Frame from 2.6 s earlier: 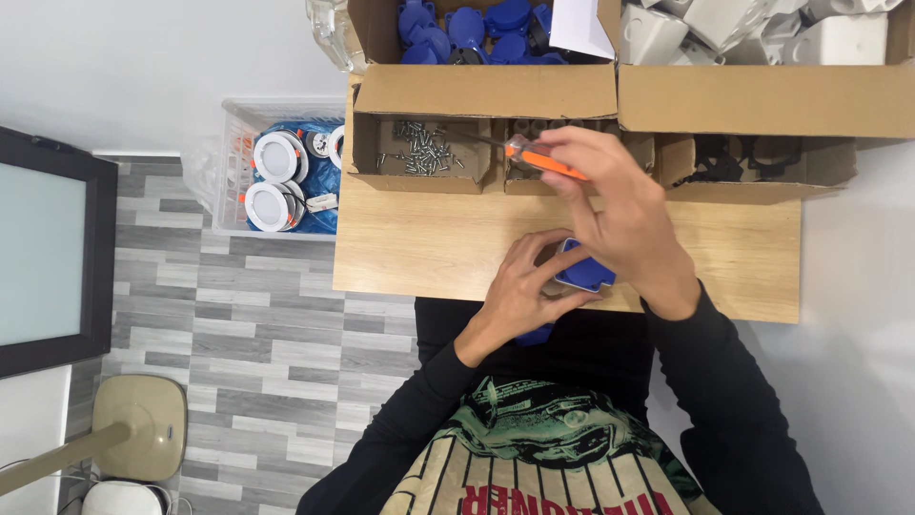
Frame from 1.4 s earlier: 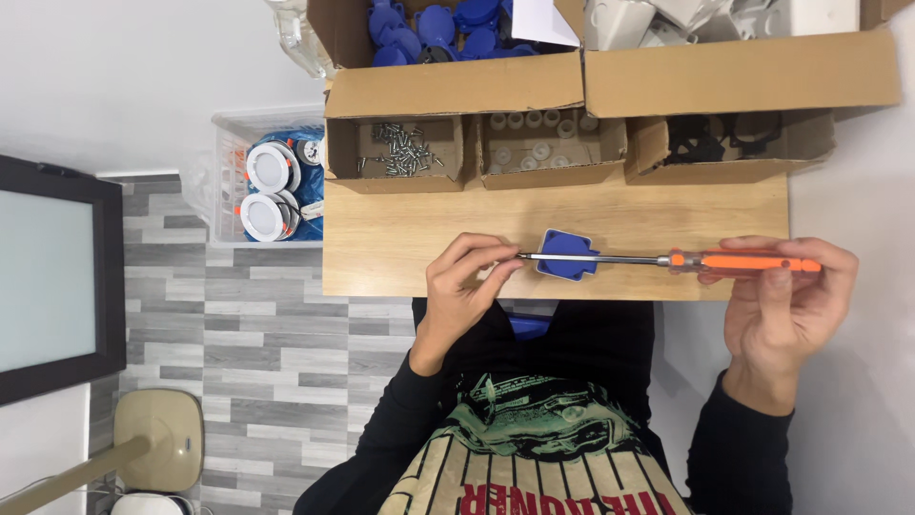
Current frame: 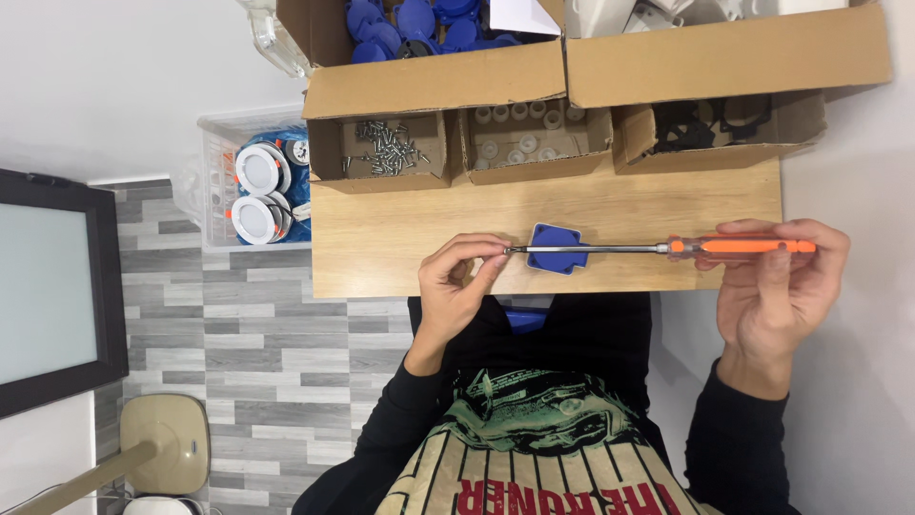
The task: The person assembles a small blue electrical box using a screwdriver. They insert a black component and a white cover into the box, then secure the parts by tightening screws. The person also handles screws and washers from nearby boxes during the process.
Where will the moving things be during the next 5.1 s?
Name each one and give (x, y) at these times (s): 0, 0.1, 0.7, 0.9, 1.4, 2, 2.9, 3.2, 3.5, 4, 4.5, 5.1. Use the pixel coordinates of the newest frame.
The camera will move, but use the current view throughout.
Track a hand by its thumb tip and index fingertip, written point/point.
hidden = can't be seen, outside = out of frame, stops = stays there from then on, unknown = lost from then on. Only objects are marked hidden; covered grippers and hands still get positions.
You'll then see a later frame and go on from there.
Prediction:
orange-handled screwdriver: (669, 248) (668, 249) (670, 258) (689, 259) (732, 209) (647, 199) (637, 190) (631, 203) (633, 198) (625, 209) (631, 199) (618, 215)
small silver screw: (506, 249) (507, 250) (511, 257) (523, 266) (582, 228) (564, 227) stops
left hand: (506, 259)/(503, 252) (506, 259)/(503, 252) (512, 267)/(509, 257) (525, 275)/(523, 267) (576, 283)/(555, 226) stops
right hand: (781, 245)/(783, 233) (779, 246)/(781, 237) (765, 264)/(796, 239) (780, 254)/(830, 217) (864, 209)/(822, 147) (709, 195)/(758, 114) (579, 198)/(670, 102) (676, 214)/(671, 117) (611, 201)/(674, 108) (656, 224)/(644, 138) (601, 182)/(671, 113) (664, 230)/(646, 143)

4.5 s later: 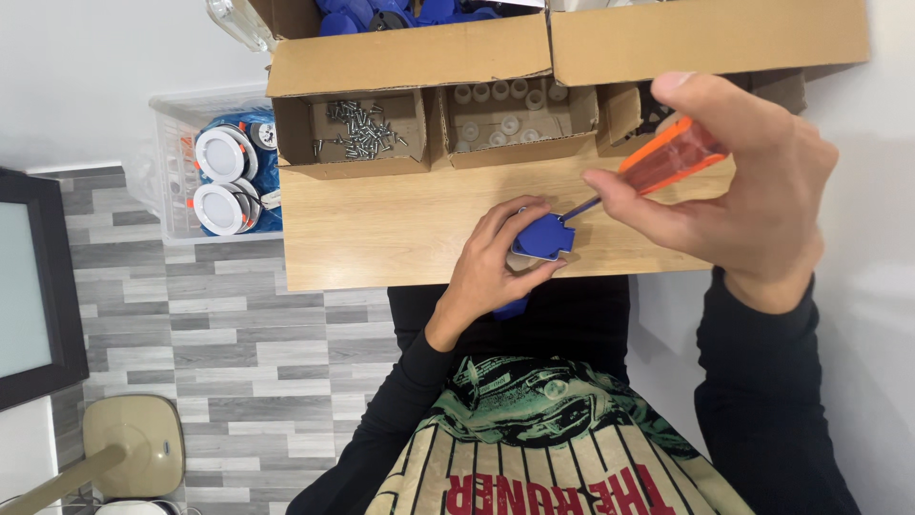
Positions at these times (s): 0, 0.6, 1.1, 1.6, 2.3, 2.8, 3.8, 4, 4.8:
orange-handled screwdriver: (625, 183) (615, 200) (618, 195) (608, 204) (603, 195) (606, 192) (605, 199) (605, 195) (583, 222)
right hand: (593, 166)/(669, 92) (661, 215)/(648, 123) (566, 189)/(634, 129) (641, 222)/(626, 146) (607, 212)/(598, 130) (585, 204)/(612, 127) (584, 212)/(619, 132) (551, 217)/(620, 134) (592, 238)/(580, 161)

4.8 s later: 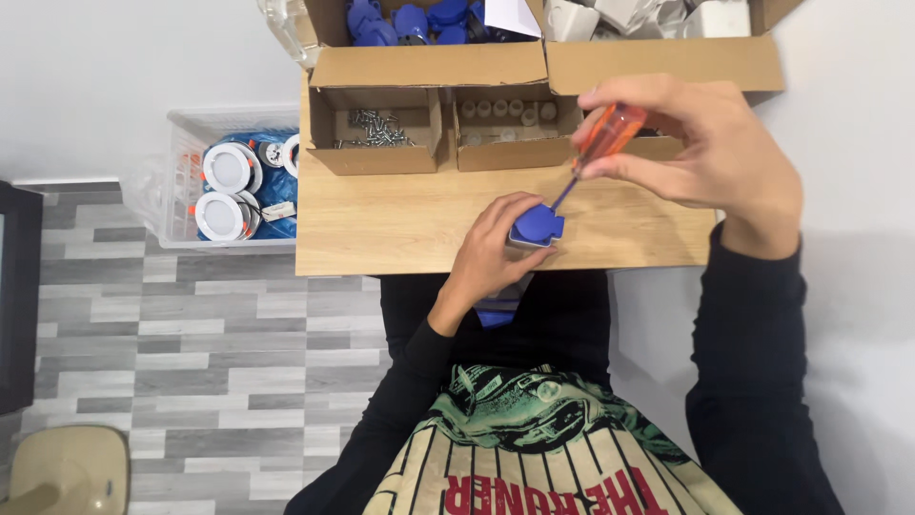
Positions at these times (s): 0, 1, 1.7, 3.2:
orange-handled screwdriver: (583, 163) (587, 192) (625, 156) hidden
left hand: (555, 250)/(541, 199) (549, 260)/(536, 206) (550, 248)/(532, 198) (558, 230)/(539, 186)
right hand: (589, 180)/(583, 110) (571, 196)/(589, 107) (639, 143)/(692, 54) (717, 39)/(622, 154)

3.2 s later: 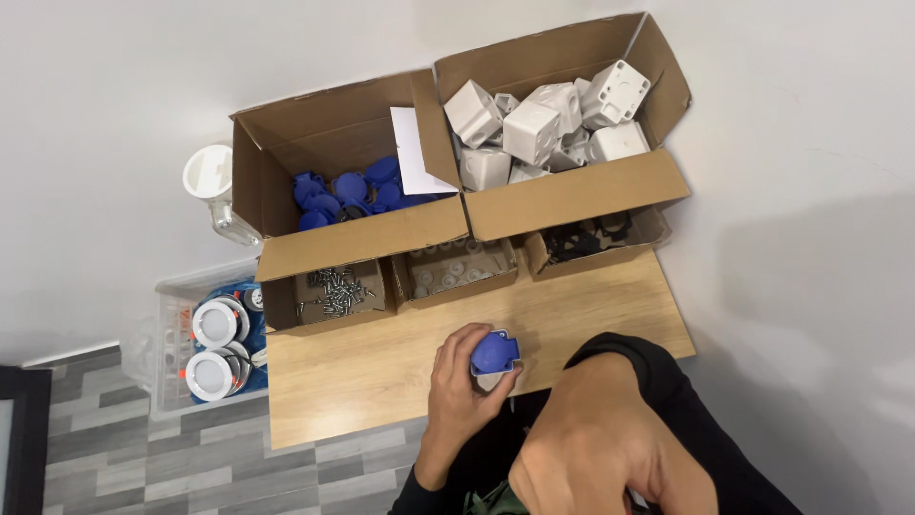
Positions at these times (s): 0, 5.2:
electrical box with blue lid: (495, 356) (415, 343)
left hand: (519, 364)/(489, 327) (164, 423)/(291, 365)

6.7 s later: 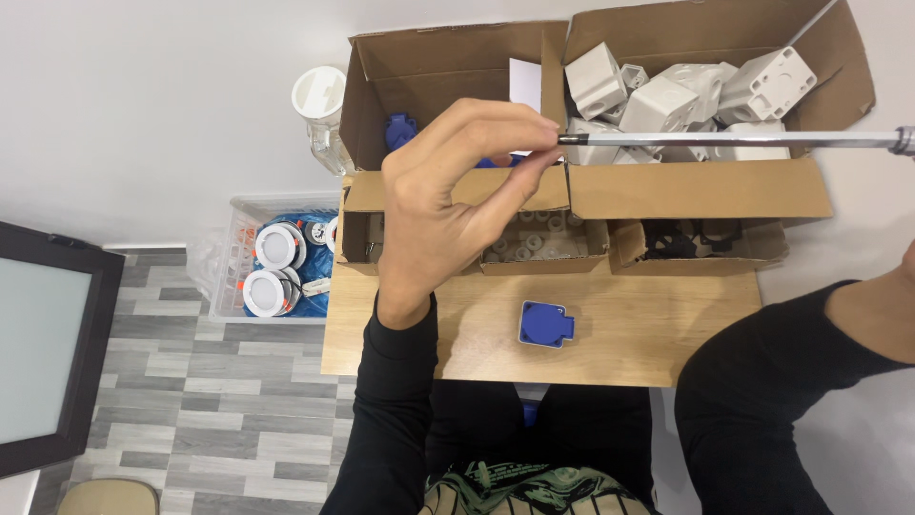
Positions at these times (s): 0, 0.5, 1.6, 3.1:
orange-handled screwdriver: (894, 140) (887, 147) (771, 288) (630, 273)
small silver screw: (555, 140) (555, 150) (614, 323) (581, 287)
left hand: (553, 147)/(556, 142) (556, 151)/(553, 150) (552, 327)/(574, 287) (549, 372)/(587, 302)
right hand: (853, 243)/(809, 253) (819, 271)/(792, 286) (818, 253)/(803, 284) (659, 293)/(637, 252)

